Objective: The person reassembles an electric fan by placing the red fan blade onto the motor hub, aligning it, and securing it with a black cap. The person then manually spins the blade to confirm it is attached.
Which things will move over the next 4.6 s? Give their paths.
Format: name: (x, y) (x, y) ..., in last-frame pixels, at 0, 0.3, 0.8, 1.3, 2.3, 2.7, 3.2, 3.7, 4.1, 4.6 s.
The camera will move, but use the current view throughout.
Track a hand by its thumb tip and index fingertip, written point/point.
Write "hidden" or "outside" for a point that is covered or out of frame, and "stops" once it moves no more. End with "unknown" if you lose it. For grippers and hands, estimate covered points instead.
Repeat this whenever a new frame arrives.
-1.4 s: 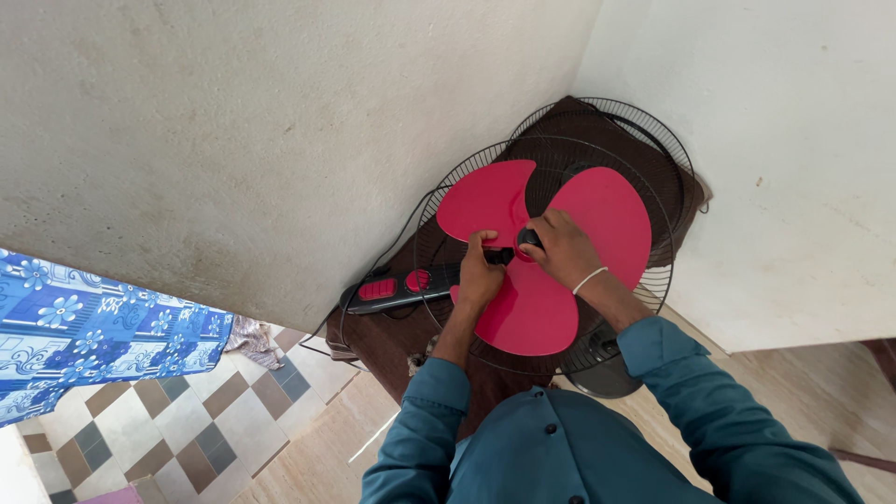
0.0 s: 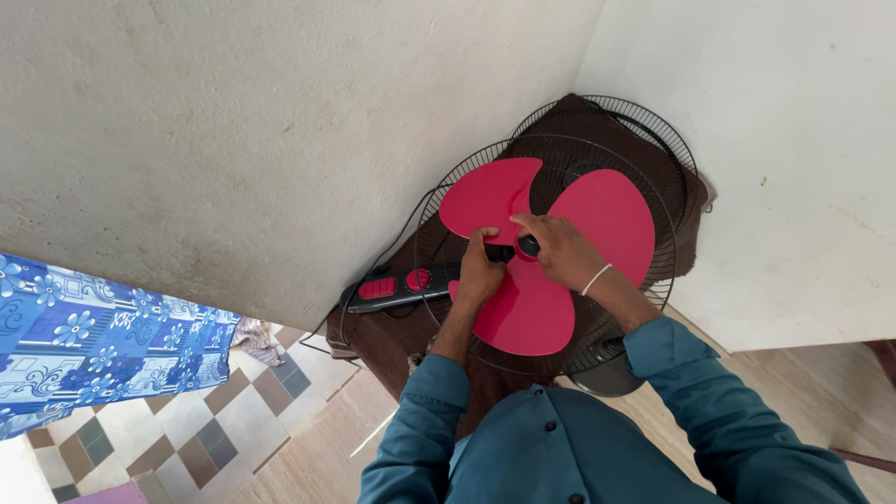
left hand: (498, 264)/(492, 231) (499, 265)/(493, 233) (498, 264)/(493, 232) (480, 264)/(467, 226) (428, 284)/(431, 289) (427, 284)/(430, 287) (424, 283)/(429, 291) (424, 284)/(430, 289) (424, 283)/(426, 282) (424, 283)/(424, 282)
right hand: (539, 251)/(516, 213) (545, 249)/(527, 207) (544, 255)/(518, 209) (576, 224)/(577, 190) (620, 286)/(631, 284) (551, 385)/(538, 368) (584, 287)/(585, 260) (579, 292)/(580, 264) (533, 339)/(525, 313) (499, 337)/(495, 315)

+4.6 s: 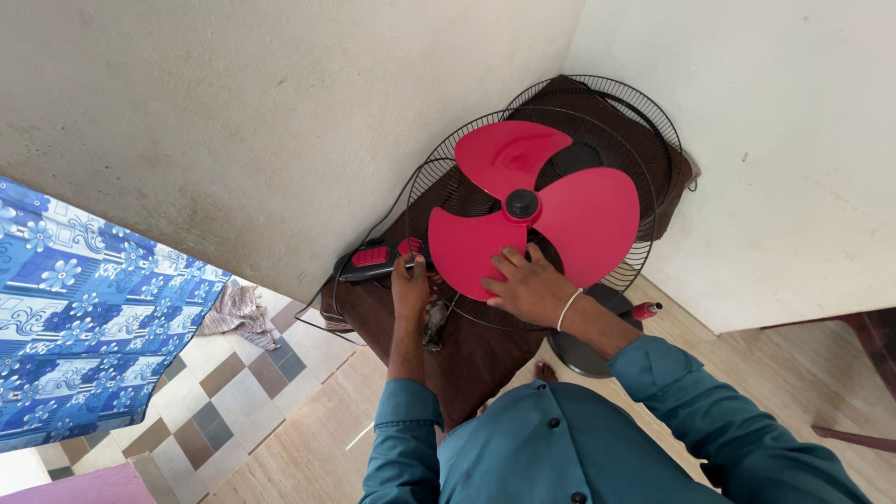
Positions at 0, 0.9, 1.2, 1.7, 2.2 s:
right hand: (493, 304)/(489, 283) (513, 306)/(513, 303) (789, 278)/(783, 273) (654, 247)/(643, 237) (531, 295)/(526, 283)

